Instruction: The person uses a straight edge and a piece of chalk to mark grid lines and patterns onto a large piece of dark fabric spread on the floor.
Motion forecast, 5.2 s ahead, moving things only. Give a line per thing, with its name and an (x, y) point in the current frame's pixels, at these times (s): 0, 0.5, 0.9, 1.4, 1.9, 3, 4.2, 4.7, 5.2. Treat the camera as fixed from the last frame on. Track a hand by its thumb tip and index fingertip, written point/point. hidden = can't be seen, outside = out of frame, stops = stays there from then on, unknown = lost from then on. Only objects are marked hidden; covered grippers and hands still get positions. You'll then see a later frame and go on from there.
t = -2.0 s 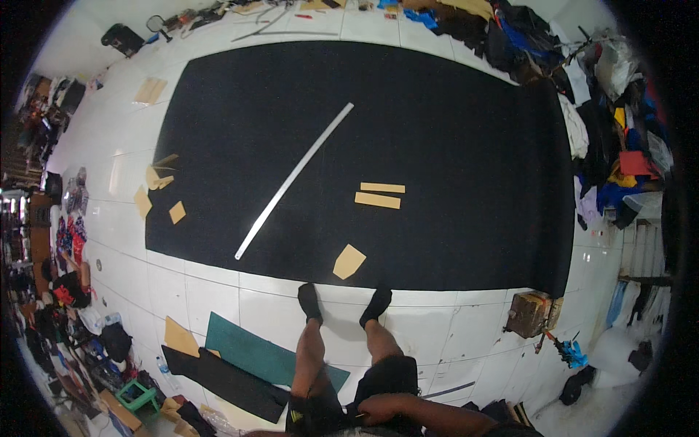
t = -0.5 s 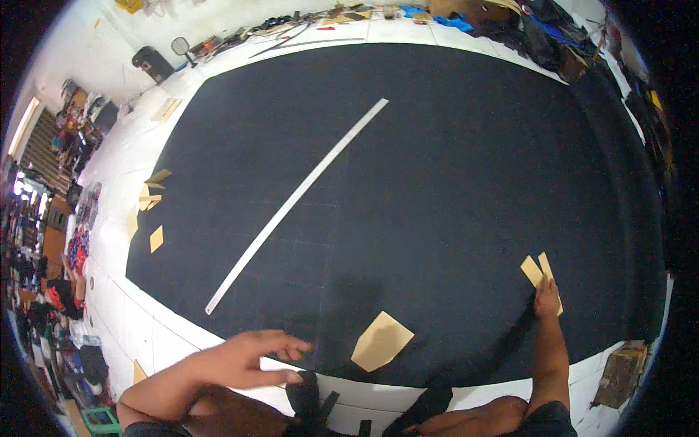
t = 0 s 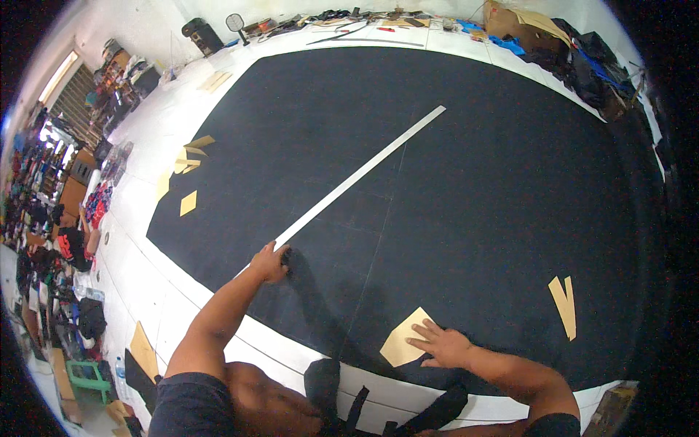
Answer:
long metal ruler: (333, 196) (341, 185) (340, 195) (338, 204) (326, 212) (336, 216) (345, 234) (342, 234) (293, 220)
wide rectangular cardboard template: (561, 307) (561, 307) (561, 307) (556, 297) (542, 304) (434, 321) (429, 321) (427, 321) (414, 320)
narrow cardboard strip: (571, 305) (571, 305) (571, 305) (565, 297) (555, 304) (563, 311) stops
six-sided cardboard template: (408, 338) (496, 332) (528, 350) (523, 349) stops
left hand: (284, 269)/(285, 245) (274, 258)/(271, 242) (267, 274)/(266, 264) (265, 298)/(269, 272) (264, 295)/(271, 272) (286, 304)/(292, 277) (307, 323)/(307, 293) (305, 311)/(305, 303) (275, 284)/(265, 282)
right hand: (426, 362)/(412, 339) (490, 361)/(497, 334) (539, 352)/(549, 341) (551, 338)/(565, 322) (541, 340)/(554, 328) (463, 351)/(468, 347) (451, 351)/(460, 339) (451, 349)/(458, 339) (441, 360)/(452, 333)

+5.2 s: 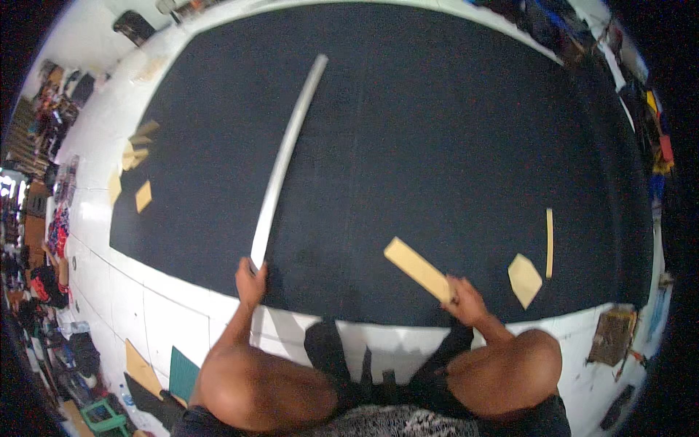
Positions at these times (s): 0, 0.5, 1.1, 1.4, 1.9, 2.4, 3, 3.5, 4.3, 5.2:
long metal ruler: (272, 193) (250, 217) (272, 165) stops
wide rectangular cardboard template: (419, 270) (375, 311) (377, 316) (377, 315) (378, 312) (376, 311) (376, 313) (375, 313) (374, 313) (389, 123)
thin yellow marking pencil: hidden hidden hidden hidden hidden hidden (429, 311) (426, 322) (429, 310) (464, 164)
left hand: (264, 264)/(254, 265) (263, 273)/(261, 255) (376, 352)/(381, 317) (378, 348)/(382, 317) (380, 347)/(381, 315) (379, 346)/(379, 316) (389, 355)/(399, 320) (384, 355)/(399, 320) (384, 355)/(398, 320) (409, 144)/(403, 125)
right hand: (446, 304)/(450, 277) (415, 317)/(407, 304) (413, 322)/(409, 307) (411, 324)/(410, 306) (413, 321)/(410, 305) (412, 321)/(409, 304) (435, 311)/(431, 311) (424, 324)/(423, 320) (429, 312)/(429, 307) (455, 167)/(456, 160)

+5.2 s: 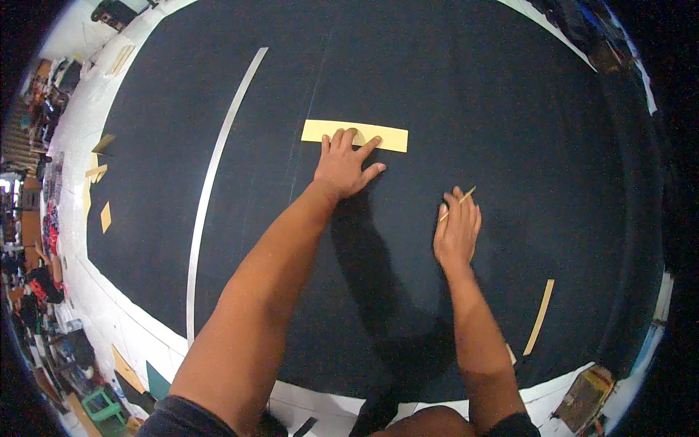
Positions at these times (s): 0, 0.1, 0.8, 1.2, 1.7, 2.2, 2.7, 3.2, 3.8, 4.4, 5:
wide rectangular cardboard template: (355, 135) (353, 117) (359, 114) (359, 117) (362, 114) (363, 115) (366, 117) (365, 116) (362, 118) stops
thin yellow marking pencil: (458, 203) (453, 212) (452, 249) (461, 235) (464, 216) (415, 124) (412, 130) (411, 131) (408, 130) (417, 119) (411, 119)
left hand: (381, 167)/(376, 138) (378, 143)/(372, 117) (378, 137)/(369, 113) (380, 140)/(369, 116) (383, 138)/(373, 112) (383, 136)/(372, 113) (383, 134)/(367, 112) (382, 135)/(365, 110) (381, 138)/(373, 111) (373, 140)/(367, 113) (371, 142)/(367, 113)
right hand: (443, 207)/(448, 195) (439, 217)/(444, 205) (434, 252)/(438, 241) (440, 241)/(448, 231) (444, 217)/(453, 209) (402, 134)/(403, 125) (398, 137)/(400, 129) (398, 138)/(399, 129) (396, 136)/(397, 127) (418, 120)/(418, 118) (410, 127)/(410, 121)

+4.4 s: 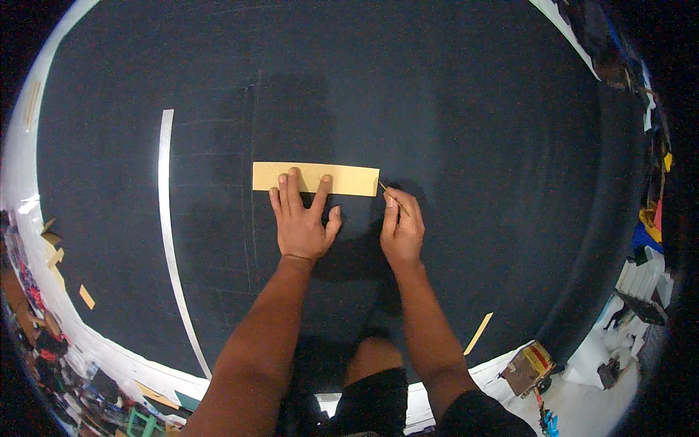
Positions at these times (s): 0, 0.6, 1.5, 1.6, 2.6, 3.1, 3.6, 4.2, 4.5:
wide rectangular cardboard template: (316, 178) (317, 179) (331, 111) (338, 66) outside outside outside outside outside
thin yellow marking pencil: (389, 194) (381, 192) (430, 126) (432, 127) (432, 163) (445, 166) (427, 0) outside outside
left hand: (335, 208)/(326, 176) (333, 210)/(326, 177) (342, 153)/(332, 118) (346, 108)/(337, 75) outside outside outside outside unknown
right hand: (390, 198)/(390, 191) (380, 204)/(380, 194) (423, 124)/(430, 112) (422, 125)/(429, 113) (418, 160)/(421, 154) (425, 171)/(434, 154) outside outside outside

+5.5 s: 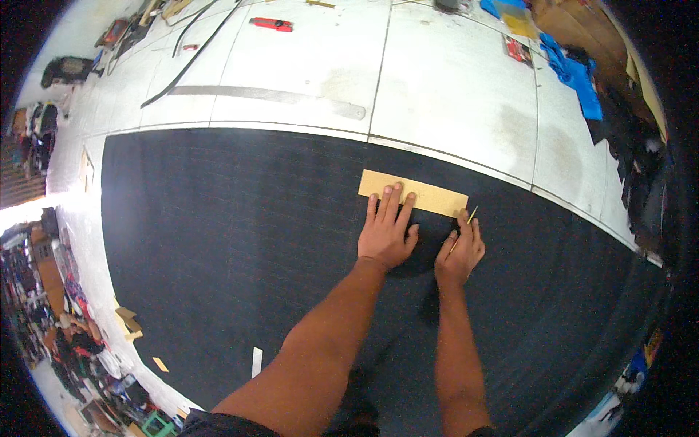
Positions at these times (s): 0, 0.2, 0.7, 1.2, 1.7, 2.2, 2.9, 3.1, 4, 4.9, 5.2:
long metal ruler: (257, 363) (257, 363) (257, 363) (257, 363) (257, 363) (257, 363) (275, 351) (275, 337) (279, 320) (266, 303) (242, 325)
wide rectangular cardboard template: (413, 193) (414, 194) (429, 209) (443, 223) (454, 235) (492, 353) stops
thin yellow marking pencil: (464, 228) (486, 235) (476, 221) (468, 225) (454, 340) (433, 409) hidden hidden hidden hidden hidden
right hand: (456, 233)/(463, 216) (480, 229)/(486, 215) (473, 220)/(472, 212) (466, 221)/(467, 214) (459, 283)/(467, 269) (441, 402)/(454, 392) outside outside outside outside outside

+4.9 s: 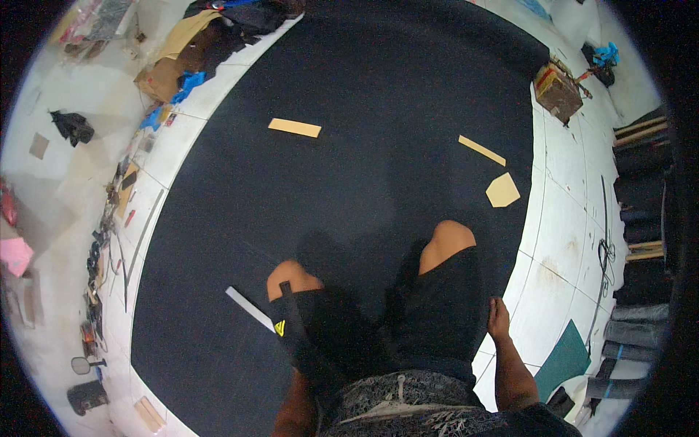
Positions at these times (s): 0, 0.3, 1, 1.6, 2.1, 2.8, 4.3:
long metal ruler: (260, 317) (243, 319) (346, 199) (377, 236) (410, 280) (384, 253) (422, 259)
thin yellow marking pencil: hidden hidden (418, 211) (432, 260) (474, 305) (492, 316) (487, 314)
left hand: (296, 346)/(290, 345) (248, 337)/(247, 334) (294, 223)/(302, 214) (373, 253)/(373, 250) (358, 223)/(363, 213) (308, 227)/(280, 204) (295, 217)/(270, 196)
right hand: (493, 300)/(492, 300) (495, 276)/(491, 278) (405, 218)/(411, 214) (420, 273)/(430, 268) (461, 310)/(468, 308) (484, 310)/(499, 303) (480, 310)/(488, 309)

